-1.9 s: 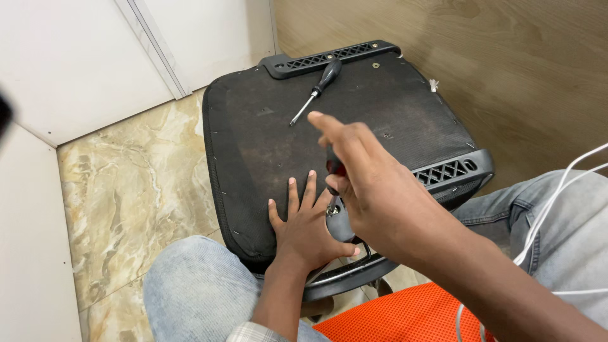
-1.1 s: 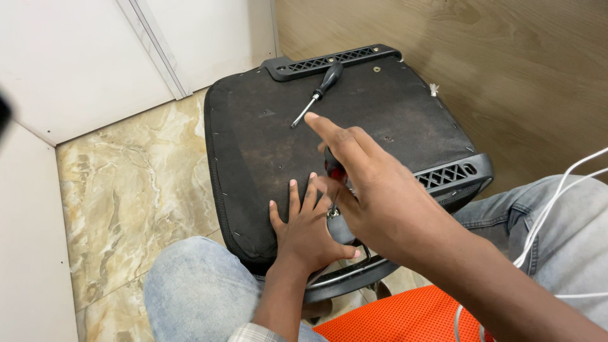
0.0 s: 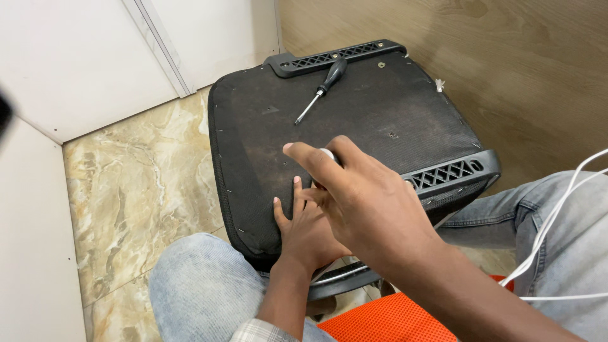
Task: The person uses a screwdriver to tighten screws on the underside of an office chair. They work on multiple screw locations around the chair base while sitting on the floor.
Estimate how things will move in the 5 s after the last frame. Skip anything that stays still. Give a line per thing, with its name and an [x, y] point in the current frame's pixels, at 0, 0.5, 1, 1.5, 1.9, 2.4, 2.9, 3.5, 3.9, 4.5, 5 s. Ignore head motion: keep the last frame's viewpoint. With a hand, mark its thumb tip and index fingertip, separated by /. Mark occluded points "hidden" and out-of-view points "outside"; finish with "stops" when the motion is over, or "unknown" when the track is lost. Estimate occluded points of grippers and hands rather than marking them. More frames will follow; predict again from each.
red and black screwdriver: [323, 176] [340, 167] [345, 164] [339, 167] [345, 168] [330, 174] [324, 178] [336, 168] [323, 184] [330, 177] [341, 166]
left hand: [378, 246]/[346, 188] [363, 258]/[337, 186] [362, 259]/[336, 188] [363, 259]/[337, 186] [364, 257]/[334, 187] [373, 257]/[336, 183] [364, 257]/[342, 188] [364, 260]/[334, 188] [363, 257]/[345, 202] [368, 254]/[339, 189] [360, 259]/[337, 187]
right hand: [317, 190]/[294, 145] [329, 178]/[320, 130] [329, 176]/[329, 120] [338, 175]/[308, 116] [336, 181]/[333, 123] [331, 186]/[308, 118] [331, 194]/[299, 142] [335, 180]/[319, 123] [333, 197]/[300, 149] [337, 189]/[294, 134] [329, 173]/[327, 114]

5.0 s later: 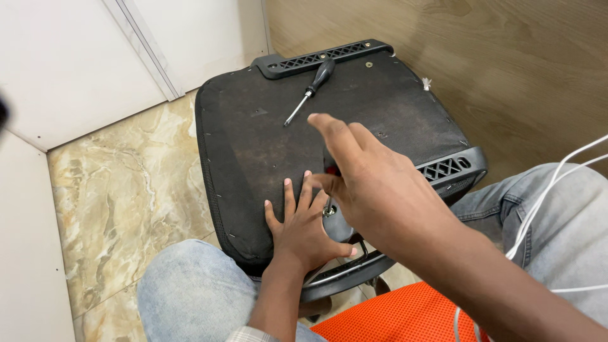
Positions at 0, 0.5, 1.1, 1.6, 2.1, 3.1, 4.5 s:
red and black screwdriver: [331, 167] [320, 181] [328, 171] [318, 170] [315, 174] [350, 159] [351, 158]
right hand: [318, 175]/[315, 115] [318, 187]/[279, 114] [319, 186]/[310, 121] [319, 187]/[298, 133] [318, 187]/[286, 134] [341, 162]/[338, 108] [334, 161]/[331, 102]

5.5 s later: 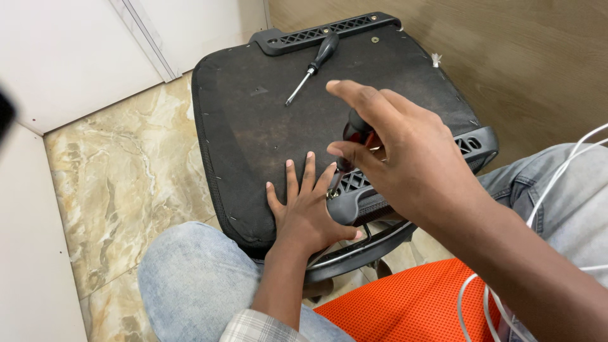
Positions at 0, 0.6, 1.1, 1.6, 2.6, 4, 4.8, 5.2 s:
red and black screwdriver: [356, 139] [319, 158] [319, 154] [332, 145] [355, 134] [341, 139] [334, 149] [333, 145]
left hand: [362, 241]/[335, 166] [365, 239]/[342, 179] [370, 236]/[341, 170] [367, 238]/[338, 174] [361, 239]/[335, 167] [363, 241]/[334, 169] [366, 238]/[334, 168] [365, 238]/[335, 177]
right hand: [339, 155]/[341, 91] [324, 176]/[298, 116] [313, 167]/[293, 114] [318, 159]/[301, 92] [348, 145]/[336, 84] [334, 152]/[319, 75] [335, 161]/[300, 91] [328, 154]/[306, 94]

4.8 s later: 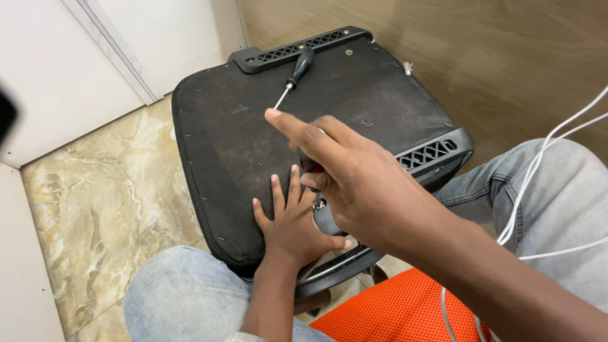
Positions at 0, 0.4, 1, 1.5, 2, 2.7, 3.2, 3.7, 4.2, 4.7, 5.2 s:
red and black screwdriver: [311, 165] [309, 162] [325, 153] [311, 161] [318, 161] [320, 161] [304, 171] [312, 159] [337, 158] [314, 163] [359, 157]
right hand: [313, 177]/[273, 113] [306, 170]/[280, 116] [311, 163]/[293, 97] [302, 171]/[286, 122] [312, 172]/[292, 108] [301, 173]/[291, 117] [303, 181]/[282, 137] [312, 178]/[296, 109] [316, 163]/[317, 119] [307, 168]/[284, 121] [350, 142]/[362, 72]

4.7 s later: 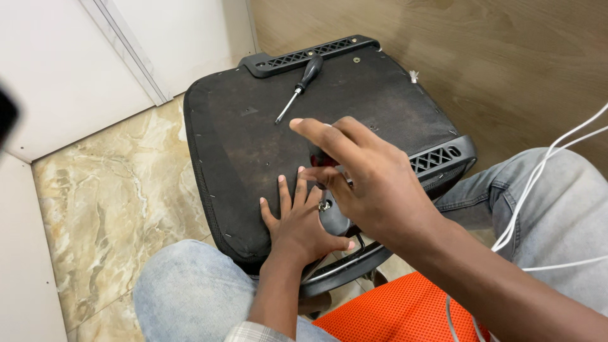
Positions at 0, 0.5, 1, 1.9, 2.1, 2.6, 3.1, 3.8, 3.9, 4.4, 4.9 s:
red and black screwdriver: [323, 161] [366, 156] [451, 124] [374, 137] [365, 142] [369, 140] stops
long brass screw: hidden [331, 182] [331, 182] [338, 174] [332, 170] [382, 175] [405, 179] [397, 173] stops
left hand: [351, 251]/[323, 189] [355, 251]/[325, 178] [353, 254]/[316, 174] [327, 183]/[328, 180] [328, 179]/[325, 178] [375, 172]/[367, 170] [397, 196]/[394, 180] [390, 191]/[386, 177] [388, 192]/[386, 175] [394, 191]/[379, 167] [390, 193]/[378, 166]
right hand: [315, 168]/[295, 123] [357, 145]/[370, 79] [457, 108]/[486, 64] [390, 125]/[403, 125] [379, 132]/[399, 119] [380, 187]/[372, 166] [412, 183]/[410, 176] [410, 183]/[400, 174] [410, 183]/[400, 172] [402, 173]/[394, 167] [388, 176]/[395, 164]

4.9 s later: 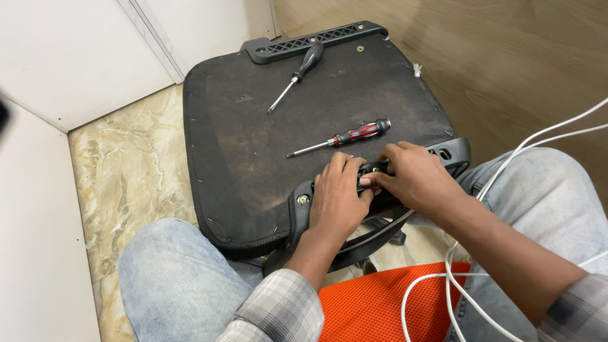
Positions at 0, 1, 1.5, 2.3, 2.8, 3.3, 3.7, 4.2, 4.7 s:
left hand: [372, 193]/[363, 164] [379, 198]/[363, 166] [382, 201]/[364, 166] [366, 198]/[361, 173] [376, 197]/[364, 170] stops
right hand: [371, 176]/[381, 163] [373, 171]/[382, 169] [385, 181]/[376, 173] [375, 176]/[373, 167] [371, 171]/[383, 173] [381, 176]/[380, 172] [372, 173]/[390, 186] [384, 183]/[376, 171] [371, 182]/[378, 171]

